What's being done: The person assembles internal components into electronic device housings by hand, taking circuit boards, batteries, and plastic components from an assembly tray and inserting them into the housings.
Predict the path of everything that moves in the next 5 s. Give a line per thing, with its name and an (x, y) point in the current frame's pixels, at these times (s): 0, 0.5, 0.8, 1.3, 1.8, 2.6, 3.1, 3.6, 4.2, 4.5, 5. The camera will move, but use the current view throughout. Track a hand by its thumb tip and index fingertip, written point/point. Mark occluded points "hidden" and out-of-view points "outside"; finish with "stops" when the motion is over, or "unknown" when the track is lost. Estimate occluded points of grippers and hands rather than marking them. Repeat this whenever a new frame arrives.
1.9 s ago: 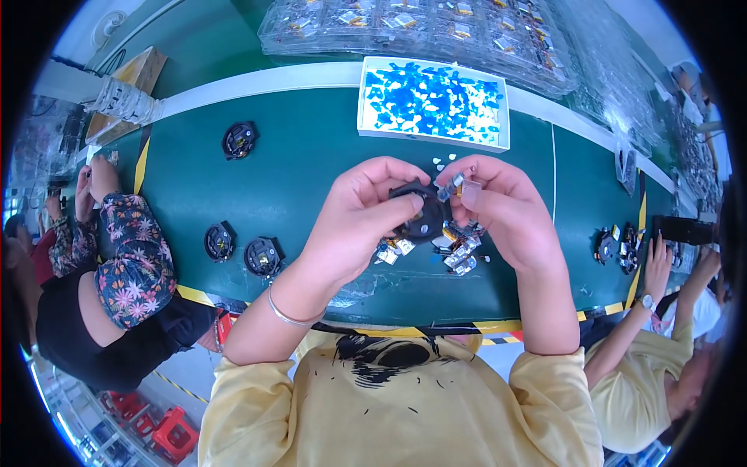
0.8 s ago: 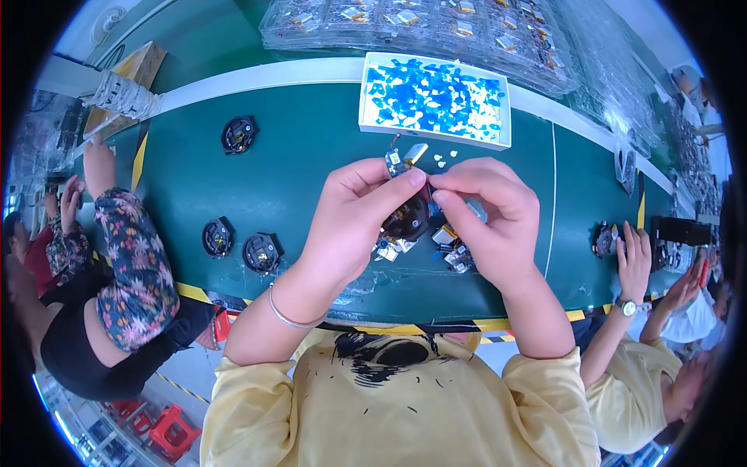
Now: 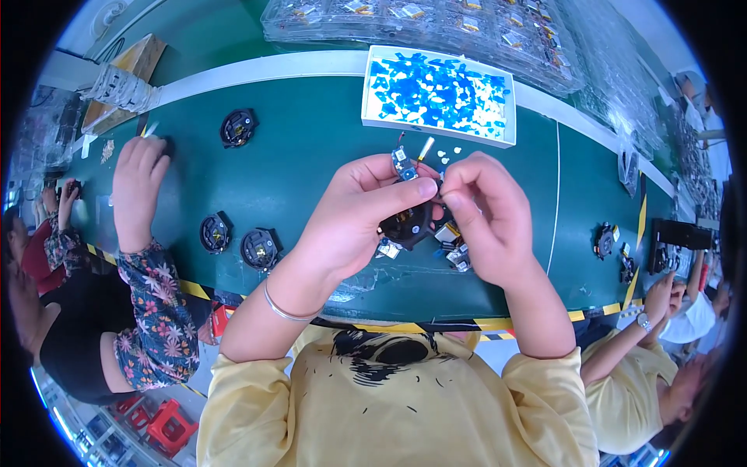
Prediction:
round black plastic housing: (407, 222) (398, 227) (408, 228) (426, 214) (427, 208) (429, 202) (422, 206) (414, 210) (588, 264) stops
circuit board with wired battery: (406, 163) (387, 184) (401, 187) (454, 187) (449, 179) (439, 169) (436, 178) (431, 181) hidden hidden hidden
left hand: (427, 184)/(433, 179) (416, 198)/(418, 193) (423, 199)/(426, 193) (430, 221)/(443, 187) (427, 222)/(437, 178) (429, 211)/(436, 170) (424, 201)/(431, 181) (422, 201)/(427, 185) (370, 220)/(352, 212) (384, 213)/(371, 205) (418, 210)/(416, 203)
right hand: (447, 196)/(448, 189) (456, 196)/(450, 194) (443, 222)/(449, 214) (452, 219)/(459, 215) (457, 215)/(463, 211) (450, 201)/(459, 191) (471, 201)/(482, 196) (471, 201)/(470, 182) (586, 174)/(591, 165) (445, 223)/(447, 209) (449, 221)/(438, 197)

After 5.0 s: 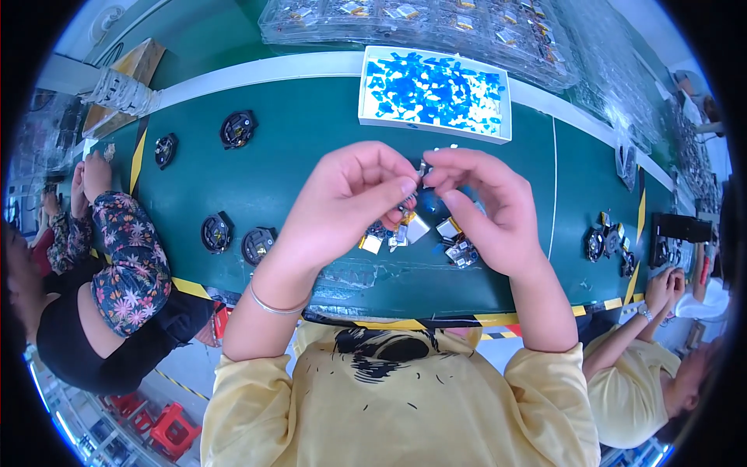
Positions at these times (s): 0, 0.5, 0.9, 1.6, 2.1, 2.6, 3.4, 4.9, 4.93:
round black plastic housing: (237, 130) (237, 130) (237, 130) (237, 130) (237, 130) (237, 130) (345, 145) (403, 193) (402, 193)
circuit board with wired battery: (413, 189) (429, 209) (416, 200) (398, 202) (405, 205) (415, 170) (494, 170) (455, 188) (455, 188)
left hand: (410, 181)/(408, 176) (438, 208)/(442, 206) (433, 201)/(441, 193) (425, 200)/(430, 201) (425, 201)/(429, 198) (409, 175)/(425, 150) (343, 144)/(342, 134) (421, 181)/(423, 180) (420, 180)/(422, 180)
right hand: (443, 199)/(431, 171) (444, 189)/(442, 178) (444, 184)/(440, 173) (449, 192)/(447, 183) (448, 187)/(450, 188) (431, 189)/(436, 157) (480, 174)/(483, 161) (442, 200)/(447, 183) (440, 201)/(445, 182)

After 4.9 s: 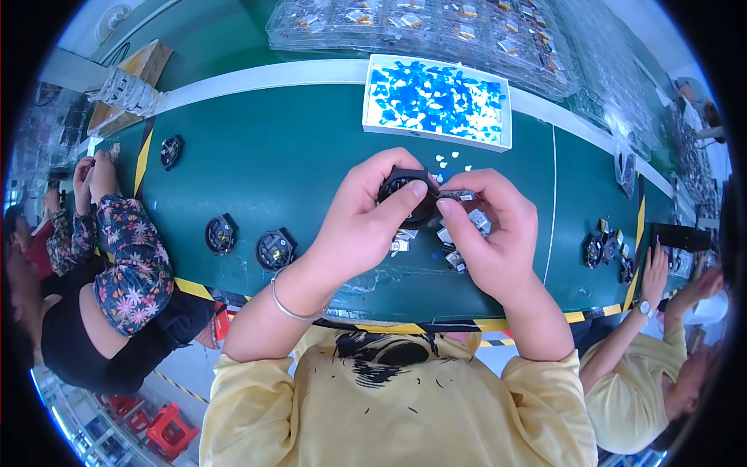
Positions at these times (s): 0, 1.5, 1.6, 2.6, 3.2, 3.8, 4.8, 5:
round black plastic housing: (407, 198) (424, 206) (423, 206) (433, 197) (437, 188) (413, 223) (395, 237) (401, 220)
circuit board with wired battery: (458, 195) (469, 213) (469, 213) (478, 194) (476, 180) (437, 180) (419, 185) (414, 167)
left hand: (425, 186)/(427, 186) (431, 206)/(446, 184) (432, 205)/(446, 184) (425, 200)/(444, 164) (425, 191)/(436, 147) (434, 200)/(434, 202) (422, 196)/(429, 211) (429, 193)/(434, 190)
right hand: (443, 207)/(448, 189) (454, 206)/(463, 200) (454, 205)/(463, 200) (441, 197)/(444, 175) (446, 183)/(451, 162) (457, 195)/(450, 182) (451, 196)/(448, 185) (454, 197)/(456, 189)

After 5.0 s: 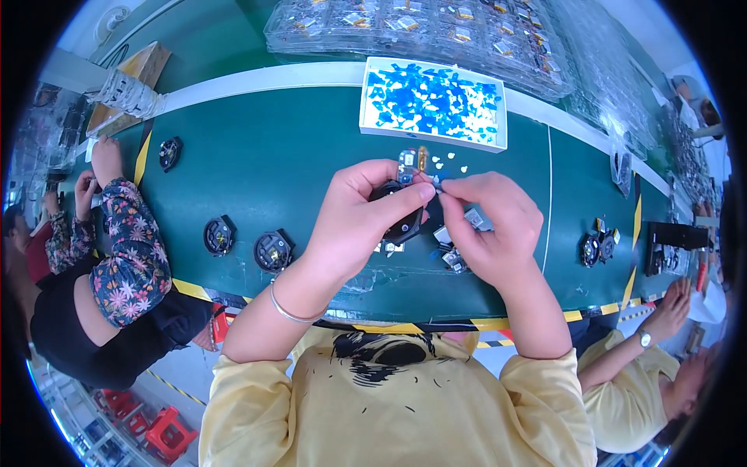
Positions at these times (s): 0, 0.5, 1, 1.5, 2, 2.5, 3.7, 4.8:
round black plastic housing: (397, 215) (398, 222) (389, 206) (425, 199) (423, 202) (423, 204) (425, 200) hidden
circuit board with wired battery: (410, 165) (404, 163) (389, 157) (437, 153) (431, 154) (440, 158) (452, 162) hidden
left hand: (426, 190)/(431, 188) (420, 182)/(427, 181) (414, 174)/(415, 171) (415, 198)/(434, 162) (422, 200)/(437, 169) (419, 205)/(436, 164) (424, 202)/(441, 163) (374, 212)/(381, 203)
right hand: (450, 194)/(452, 186) (456, 183)/(455, 179) (445, 199)/(447, 183) (457, 193)/(461, 182) (447, 195)/(449, 190) (446, 197)/(440, 182) (443, 186)/(434, 174) (538, 161)/(539, 141)

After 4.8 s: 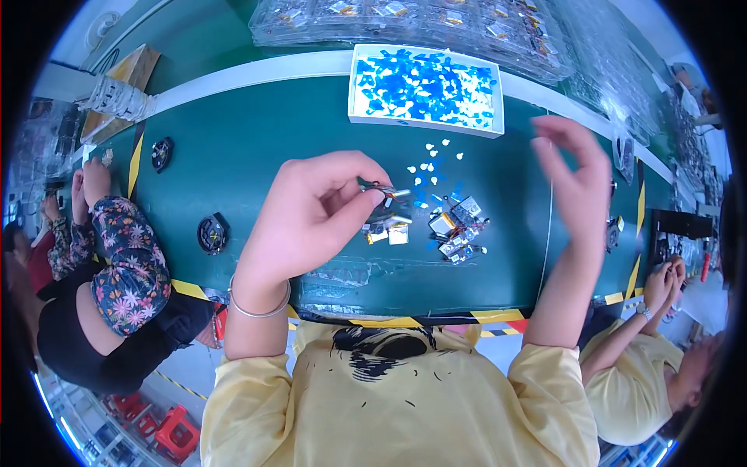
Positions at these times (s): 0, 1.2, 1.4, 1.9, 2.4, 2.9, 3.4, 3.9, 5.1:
round black plastic housing: (268, 246) (268, 246) (268, 246) (268, 246) (275, 244) (417, 165) (423, 187) (422, 190) (432, 190)
circuit board with wired battery: (378, 189) (398, 208) (402, 214) (437, 195) (448, 196) (474, 187) (466, 193) (475, 198) (481, 196)
left hand: (369, 206)/(376, 197) (422, 200)/(423, 193) (421, 203)/(427, 193) (414, 200)/(424, 158) (279, 257)/(260, 226) (408, 162)/(419, 144) (419, 182)/(430, 152) (422, 182)/(431, 156) (429, 197)/(446, 163)
right hand: (539, 149)/(540, 128) (444, 183)/(444, 172) (443, 190)/(443, 183) (432, 203)/(434, 176) (447, 200)/(449, 187) (463, 195)/(461, 181) (458, 198)/(465, 187) (456, 197)/(469, 188) (450, 186)/(465, 192)

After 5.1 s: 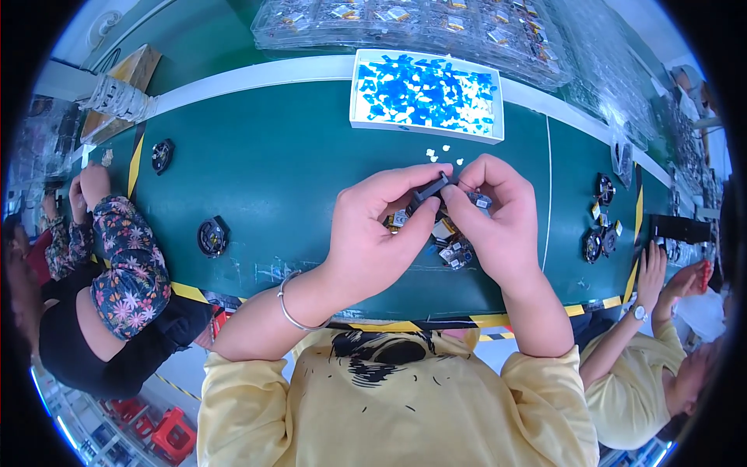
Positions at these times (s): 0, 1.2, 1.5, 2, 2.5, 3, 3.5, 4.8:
round black plastic housing: (430, 196) (412, 192) (410, 196) (405, 192) (411, 211) (402, 223) (397, 212) (391, 204)
circuit board with wired battery: (479, 202) (453, 181) (450, 184) (440, 176) (413, 165) (412, 172) (404, 165) (381, 160)
left hand: (427, 203)/(443, 170) (403, 172)/(423, 159) (413, 182)/(426, 168) (410, 176)/(419, 167) (424, 184)/(435, 174) (425, 183)/(434, 181) (418, 177)/(426, 178) (405, 171)/(409, 169)
right hand: (448, 192)/(462, 198) (452, 195)/(454, 176) (452, 199)/(452, 183) (458, 197)/(451, 182) (455, 194)/(455, 182) (458, 189)/(455, 187) (463, 180)/(463, 171) (476, 187)/(461, 182)

